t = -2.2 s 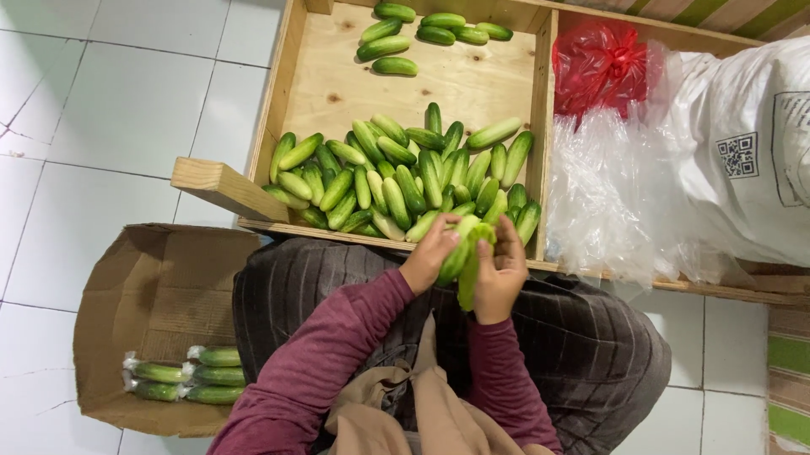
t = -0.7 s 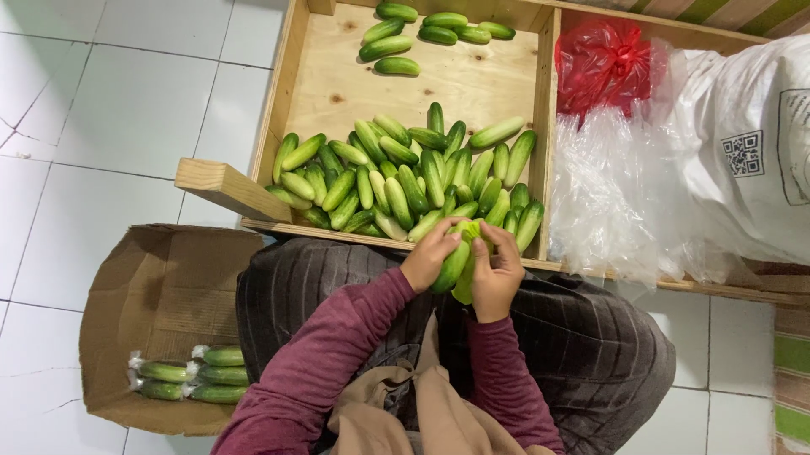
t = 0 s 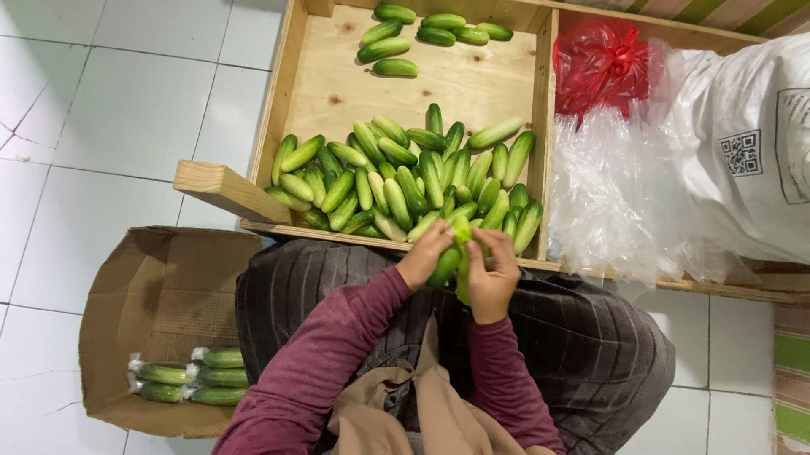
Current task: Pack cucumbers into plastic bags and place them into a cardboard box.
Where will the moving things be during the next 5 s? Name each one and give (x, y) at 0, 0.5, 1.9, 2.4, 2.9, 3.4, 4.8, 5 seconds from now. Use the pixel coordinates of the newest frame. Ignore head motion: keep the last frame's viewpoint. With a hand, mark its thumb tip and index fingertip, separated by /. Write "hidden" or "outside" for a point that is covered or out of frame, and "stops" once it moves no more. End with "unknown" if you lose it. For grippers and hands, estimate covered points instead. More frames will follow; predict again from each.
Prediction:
green cucumber: (449, 254) (445, 245) (441, 235) (457, 255) (456, 258) (428, 226) (456, 255) (451, 253)
lime-green cloth: (463, 254) (455, 255) (448, 259) (473, 266) (472, 266) (431, 264) (469, 267) (465, 260)
left hand: (454, 231)/(458, 236) (437, 225)/(449, 222) (433, 216)/(450, 209) (466, 234)/(473, 216) (467, 240)/(477, 225) (416, 204)/(424, 203) (462, 238)/(470, 227) (455, 235)/(463, 223)
right hand: (470, 240)/(473, 227) (460, 241)/(462, 229) (450, 247)/(451, 237) (488, 237)/(491, 225) (488, 234)/(488, 221) (422, 266)/(425, 251) (481, 237)/(489, 221) (471, 238)/(478, 221)

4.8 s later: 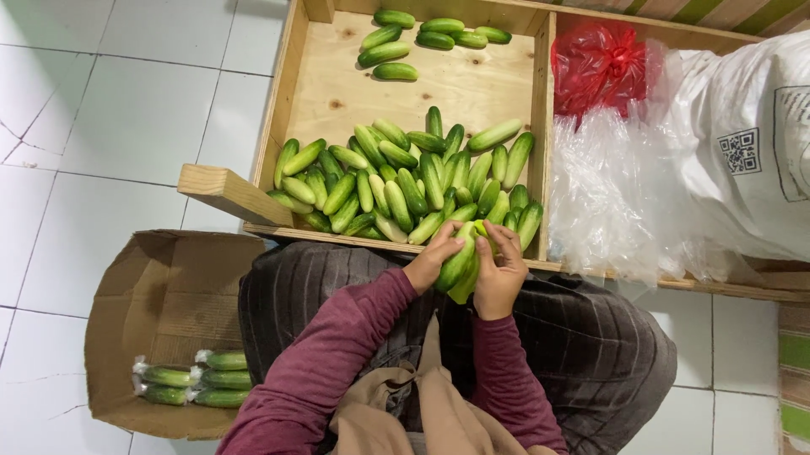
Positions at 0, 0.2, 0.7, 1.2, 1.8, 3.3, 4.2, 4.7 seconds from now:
green cucumber: (456, 257) (451, 255) (455, 259) (431, 233) (448, 255) (449, 256) (415, 228) (442, 252)
lime-green cloth: (468, 268) (464, 261) (471, 264) (442, 263) (461, 265) (461, 265) (428, 271) (450, 270)
left hand: (461, 239)/(470, 229) (454, 236)/(463, 225) (471, 253)/(474, 231) (423, 208)/(445, 206) (457, 230)/(464, 226) (457, 228)/(475, 212) (405, 199)/(417, 206) (434, 216)/(456, 219)
right hand: (480, 238)/(487, 223) (470, 239)/(476, 223) (486, 237)/(490, 222) (434, 255)/(438, 241) (466, 242)/(472, 230) (469, 241)/(474, 232) (419, 265)/(420, 257) (451, 241)/(454, 231)

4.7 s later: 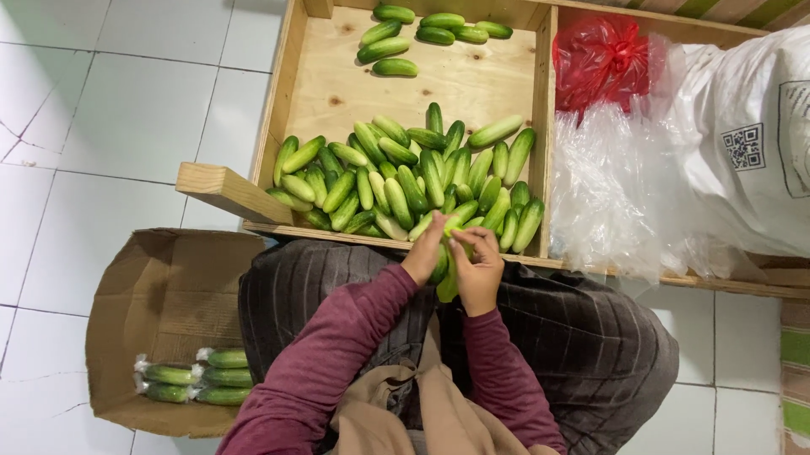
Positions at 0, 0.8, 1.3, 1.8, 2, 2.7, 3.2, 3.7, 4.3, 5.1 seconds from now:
green cucumber: (442, 250) (468, 242) (585, 281) (622, 278) (626, 278) (649, 284) (606, 287) (529, 272) (482, 266) (521, 215)
lime-green cloth: (449, 268) (455, 217) stops
clear plastic bag: hidden hidden hidden hidden hidden (603, 203) (575, 270) (492, 262) (442, 237) (450, 224)
left hand: (433, 214)/(455, 217) (467, 224)/(466, 214) (581, 260)/(586, 252) (602, 228)/(599, 208) (647, 227)/(637, 203) (624, 246)/(616, 238) (535, 316)/(510, 309) (458, 265)/(450, 268) (432, 228)/(431, 223) (446, 239)/(436, 236)
right hand: (450, 239)/(453, 229) (471, 249)/(486, 219) (582, 296)/(615, 258) (616, 288)/(634, 253) (620, 287)/(640, 252) (643, 281)/(662, 262) (606, 274)/(607, 255) (500, 285)/(537, 247) (456, 275)/(490, 237) (507, 242)/(544, 206)

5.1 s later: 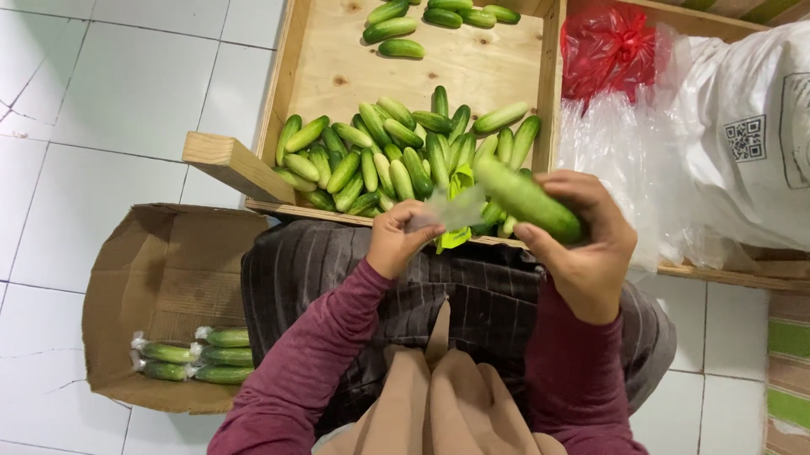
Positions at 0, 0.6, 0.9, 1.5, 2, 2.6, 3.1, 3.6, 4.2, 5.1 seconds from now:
green cucumber: (528, 200) (543, 219) (538, 219) (459, 243) (438, 245) (440, 249) (435, 236) (413, 224) (418, 220) (413, 228)
clear plastic bag: (453, 210) (452, 229) (465, 227) (442, 251) (443, 260) (452, 249) (452, 197) (394, 168) (378, 176) (413, 178)
left hand: (449, 225)/(439, 221) (442, 225)/(450, 212) (450, 228)/(453, 225) (462, 260)/(461, 236) (455, 266)/(455, 248) (466, 254)/(462, 252) (461, 240)/(447, 231) (427, 202)/(420, 206) (408, 193)/(410, 202) (427, 210)/(425, 209)
right hand: (512, 225)/(550, 191) (537, 230)/(591, 194) (535, 230)/(582, 195) (452, 254)/(464, 206) (458, 249)/(458, 251) (477, 240)/(474, 242) (471, 241)/(483, 203) (452, 252)/(450, 252) (460, 253)/(475, 247) (439, 225)/(440, 214)

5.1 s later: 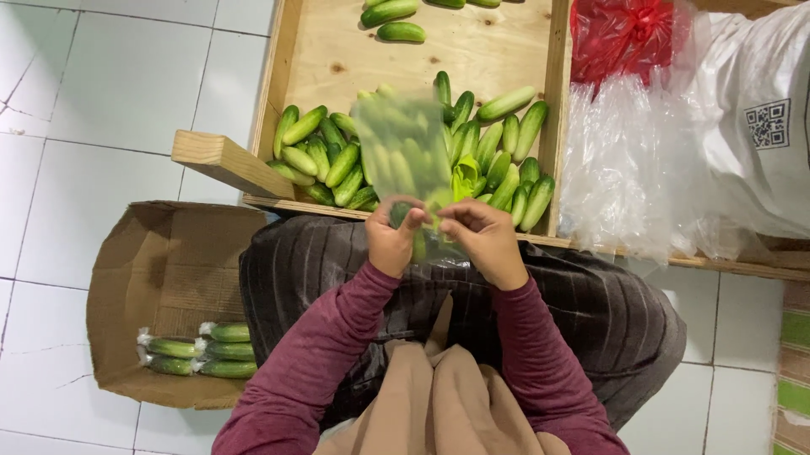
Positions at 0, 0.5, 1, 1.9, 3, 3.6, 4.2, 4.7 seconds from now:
green cucumber: (409, 227) (415, 224) (430, 232) (443, 227) (418, 212) (417, 217) (407, 211) (420, 204)
clear plastic bag: (408, 174) (411, 171) (448, 182) (468, 183) (408, 158) (405, 157) (381, 155) (388, 154)
left hand: (423, 209)/(422, 207) (426, 207)/(428, 200) (456, 227)/(446, 212) (465, 224)/(452, 209) (403, 175)/(435, 180) (416, 183)/(429, 183) (397, 179)/(405, 177) (407, 184)/(413, 178)
right hand: (436, 224)/(437, 212) (444, 213)/(440, 208) (441, 224)/(441, 195) (562, 168)/(540, 160) (414, 223)/(417, 201) (413, 226)/(414, 201) (403, 231)/(410, 191) (416, 218)/(428, 184)

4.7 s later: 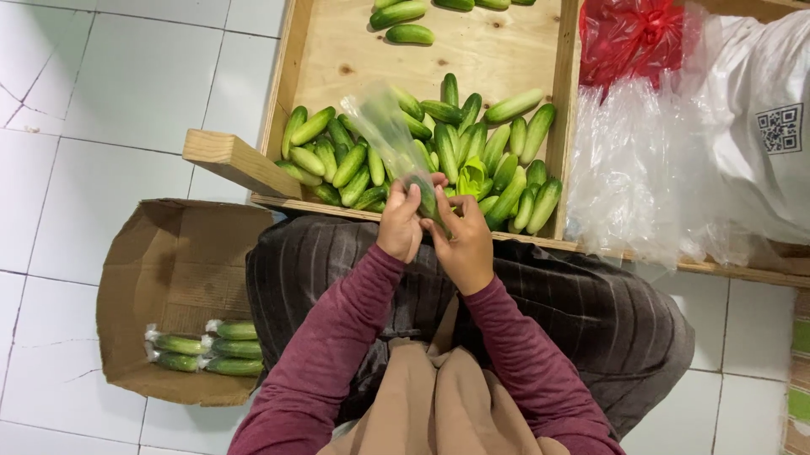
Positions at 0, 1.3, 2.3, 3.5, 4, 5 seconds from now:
green cucumber: (428, 205) (431, 262) (427, 284) (430, 277) (432, 248) (459, 217)
clear plastic bag: (397, 154) (447, 224) (453, 244) (451, 242) (468, 224) (449, 211)
left hand: (415, 184)/(421, 178) (408, 205)/(451, 236) (471, 240)/(453, 266) (465, 224)/(458, 244) (471, 233)/(468, 237) (410, 178)/(417, 179)
right hand: (424, 219)/(436, 185) (447, 219)/(459, 200) (451, 216)/(450, 220) (523, 183)/(506, 195) (533, 179)/(518, 186) (427, 208)/(416, 207)

